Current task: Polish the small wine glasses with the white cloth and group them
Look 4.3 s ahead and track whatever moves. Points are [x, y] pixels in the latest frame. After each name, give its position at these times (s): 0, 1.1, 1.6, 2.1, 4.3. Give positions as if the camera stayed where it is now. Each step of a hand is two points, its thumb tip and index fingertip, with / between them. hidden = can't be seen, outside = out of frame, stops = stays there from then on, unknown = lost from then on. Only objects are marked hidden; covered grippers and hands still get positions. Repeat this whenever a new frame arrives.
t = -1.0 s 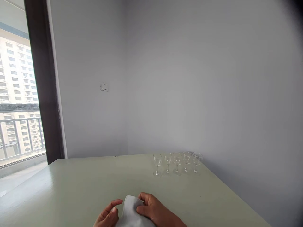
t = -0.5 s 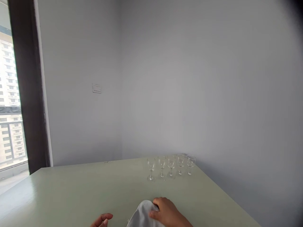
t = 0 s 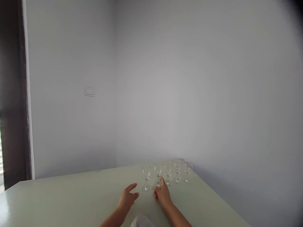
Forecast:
small clear wine glass: [146, 177] [55, 196] [35, 200] [31, 200] [31, 200]
small clear wine glass: [159, 174] hidden hidden [128, 195] [4, 221]
small clear wine glass: [168, 172] [168, 172] [168, 172] [168, 172] [151, 175]
left hand: [139, 193]/[137, 185] [64, 197]/[63, 198] [44, 199]/[43, 201] [79, 202]/[81, 199] unknown

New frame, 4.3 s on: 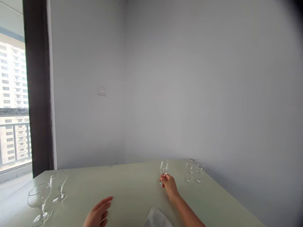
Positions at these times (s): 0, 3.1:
small clear wine glass: [164, 172] [29, 222]
small clear wine glass: [190, 170] [139, 184]
right hand: [161, 176]/[160, 177] [138, 194]/[136, 191]

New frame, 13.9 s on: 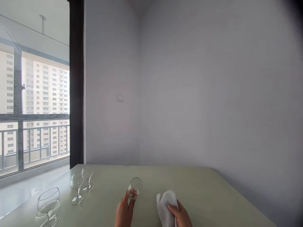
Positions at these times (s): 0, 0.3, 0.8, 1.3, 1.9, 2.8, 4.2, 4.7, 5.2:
white cloth: [167, 207] [167, 199] [151, 203] [146, 213] [149, 211] [151, 216] [178, 187] [150, 195] [154, 206]
small clear wine glass: [134, 190] [144, 195] [142, 200] [143, 208] [146, 212] [146, 202] [140, 189] [149, 200] [152, 198]
left hand: [134, 196]/[135, 194] [137, 203]/[140, 196] [136, 203]/[139, 193] [137, 207]/[142, 198] [142, 215]/[142, 219] [136, 204]/[140, 198] [136, 194]/[143, 201] unknown
right hand: [168, 202]/[167, 203] [169, 184]/[168, 183] [149, 202]/[143, 202] [148, 224]/[145, 210] [154, 226]/[153, 219] [150, 204]/[148, 200] [176, 179]/[170, 170] [148, 207]/[146, 195] [162, 188]/[147, 204]

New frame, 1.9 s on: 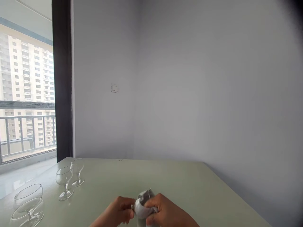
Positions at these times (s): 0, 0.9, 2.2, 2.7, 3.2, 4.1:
white cloth: [143, 206] [145, 212] [174, 182] [145, 191] [149, 201] [134, 202]
small clear wine glass: [141, 207] [140, 197] [135, 185] [144, 195] [147, 193] [140, 191]
left hand: [136, 210]/[136, 213] [130, 199]/[134, 193] [131, 190]/[138, 196] unknown
right hand: [149, 222]/[147, 214] [145, 200]/[143, 195] [172, 174]/[166, 165] [143, 203]/[141, 191] [158, 183]/[141, 199] [137, 214]/[131, 206]

